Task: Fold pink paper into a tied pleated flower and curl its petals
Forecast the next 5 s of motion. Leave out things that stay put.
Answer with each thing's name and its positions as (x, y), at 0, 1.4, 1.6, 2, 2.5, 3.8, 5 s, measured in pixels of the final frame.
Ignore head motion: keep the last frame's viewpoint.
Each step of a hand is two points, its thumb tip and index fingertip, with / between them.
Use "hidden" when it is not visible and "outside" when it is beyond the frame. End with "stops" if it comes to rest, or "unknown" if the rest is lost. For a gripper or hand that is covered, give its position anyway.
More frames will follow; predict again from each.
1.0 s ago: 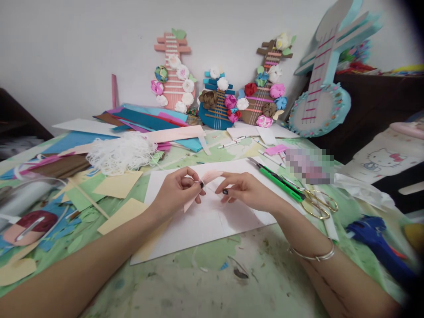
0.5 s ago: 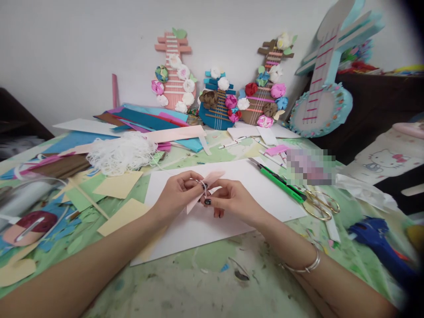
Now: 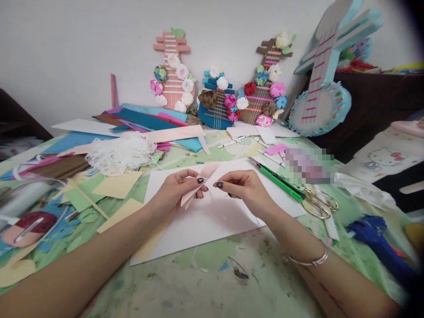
pleated pink paper: (199, 184) (206, 195) (206, 195) (194, 178) (196, 181) (205, 187) (210, 194)
left hand: (204, 180)/(200, 179) (206, 196)/(214, 197) (206, 196)/(212, 195) (197, 178)/(196, 177) (198, 182)/(198, 180) (198, 189)/(202, 188) (202, 201)/(202, 206)
right hand: (219, 186)/(217, 189) (218, 190)/(204, 179) (215, 197)/(199, 186) (216, 195)/(210, 198) (218, 198)/(213, 200) (216, 204)/(199, 186) (218, 187)/(216, 196)

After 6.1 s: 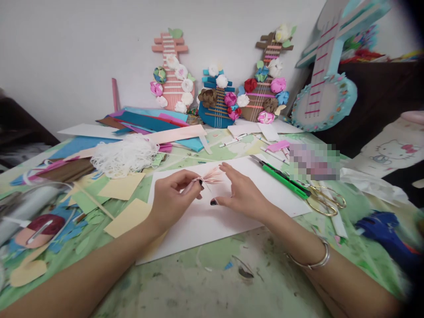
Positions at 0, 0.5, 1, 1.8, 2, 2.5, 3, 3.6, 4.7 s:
pleated pink paper: (205, 180) (203, 186) (208, 195) (206, 195) (208, 194) (203, 180) (221, 193) (225, 205) (220, 214)
piece of white string: (206, 184) (206, 190) (212, 193) (213, 205) (215, 204) (200, 180) (200, 185) (207, 188) (210, 205)
left hand: (199, 183)/(200, 183) (207, 184)/(208, 186) (215, 192)/(221, 190) (214, 189)/(218, 189) (215, 192)/(218, 191) (205, 182)/(206, 180) (206, 197)/(215, 193) (208, 206)/(223, 194) (208, 199)/(213, 204)
right hand: (215, 200)/(215, 168) (229, 189)/(214, 180) (219, 180)/(215, 188) (218, 182)/(209, 188) (219, 181)/(217, 194) (220, 181)/(220, 169) (213, 186)/(202, 198) (215, 199)/(211, 186) (217, 208)/(207, 199)

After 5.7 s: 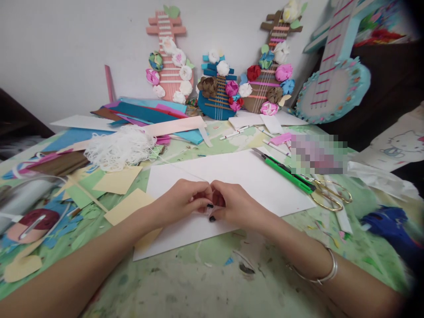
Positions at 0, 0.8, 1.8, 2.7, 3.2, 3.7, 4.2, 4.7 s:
pleated pink paper: (209, 208) (207, 210) (214, 226) (210, 214) (203, 217) (203, 210) (203, 207) (203, 204)
piece of white string: (209, 207) (209, 207) (208, 213) (205, 215) (206, 214) (205, 208) (204, 206) (204, 204)
left hand: (207, 202)/(208, 207) (206, 194)/(205, 199) (209, 205)/(209, 209) (204, 206)/(205, 209) (202, 203)/(203, 207) (202, 196)/(203, 201) (201, 195)/(201, 198) (200, 193)/(200, 197)
right hand: (215, 212)/(213, 203) (214, 217)/(212, 201) (226, 196)/(222, 196) (217, 191)/(219, 187) (216, 215)/(212, 211) (212, 208)/(211, 208) (211, 207)/(211, 208) (212, 203)/(211, 204)

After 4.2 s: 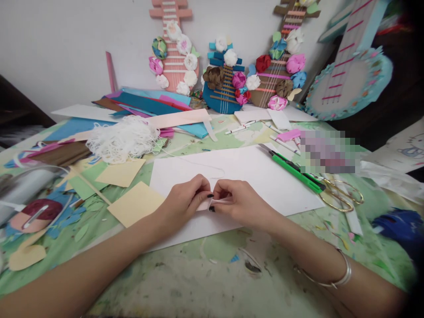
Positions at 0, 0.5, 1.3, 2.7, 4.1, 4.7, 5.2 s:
pleated pink paper: (209, 203) (209, 200) (210, 200) (225, 213) (215, 212) (210, 204) (213, 202)
piece of white string: (210, 202) (210, 200) (211, 195) (214, 191) (210, 197) (213, 191) (213, 191)
left hand: (207, 191)/(206, 194) (206, 189)/(205, 192) (208, 192)/(206, 197) (216, 209)/(216, 214) (212, 199)/(211, 195) (210, 199)/(213, 200) (210, 194)/(210, 197)
right hand: (217, 203)/(217, 204) (218, 199)/(216, 201) (219, 201)/(214, 200) (217, 195)/(218, 190) (212, 196)/(213, 196) (214, 192)/(216, 193) (218, 196)/(217, 190)

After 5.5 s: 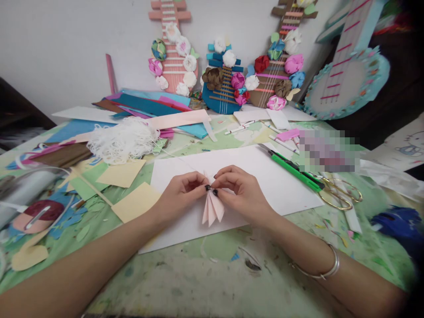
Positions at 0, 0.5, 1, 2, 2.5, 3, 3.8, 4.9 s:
pleated pink paper: (211, 199) (211, 194) (213, 191) (209, 181) (212, 189) (215, 188) (213, 189) (217, 199)
left hand: (211, 187)/(209, 191) (210, 184)/(208, 186) (202, 176)/(202, 182) (201, 185)/(191, 185) (208, 193)/(212, 175) (205, 191)/(212, 188) (201, 188)/(207, 185) (213, 195)/(215, 194)
right hand: (217, 191)/(212, 190) (217, 190)/(216, 191) (224, 190)/(226, 192) (227, 186)/(217, 174) (224, 189)/(213, 183) (225, 188)/(220, 185) (225, 191)/(220, 190) (219, 193)/(212, 192)

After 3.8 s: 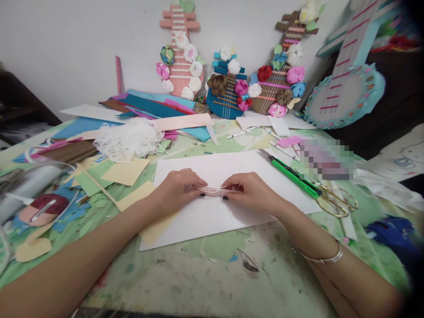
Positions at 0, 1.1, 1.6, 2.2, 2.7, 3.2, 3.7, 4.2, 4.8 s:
pleated pink paper: (214, 191) (218, 200) (217, 201) (213, 196) (213, 195) (215, 194) (214, 192) (214, 190) (217, 200)
left hand: (202, 189)/(208, 187) (214, 196)/(216, 196) (212, 194)/(212, 195) (210, 193)/(208, 200) (206, 193)/(204, 200) (210, 195)/(208, 201) (209, 194)/(210, 200) (206, 190)/(203, 197) (213, 193)/(212, 200)
right hand: (226, 194)/(221, 192) (220, 195)/(214, 194) (220, 193)/(218, 197) (221, 193)/(221, 194) (224, 193)/(225, 195) (222, 191)/(221, 193) (222, 190)/(224, 193) (224, 186)/(224, 190) (219, 186)/(225, 191)

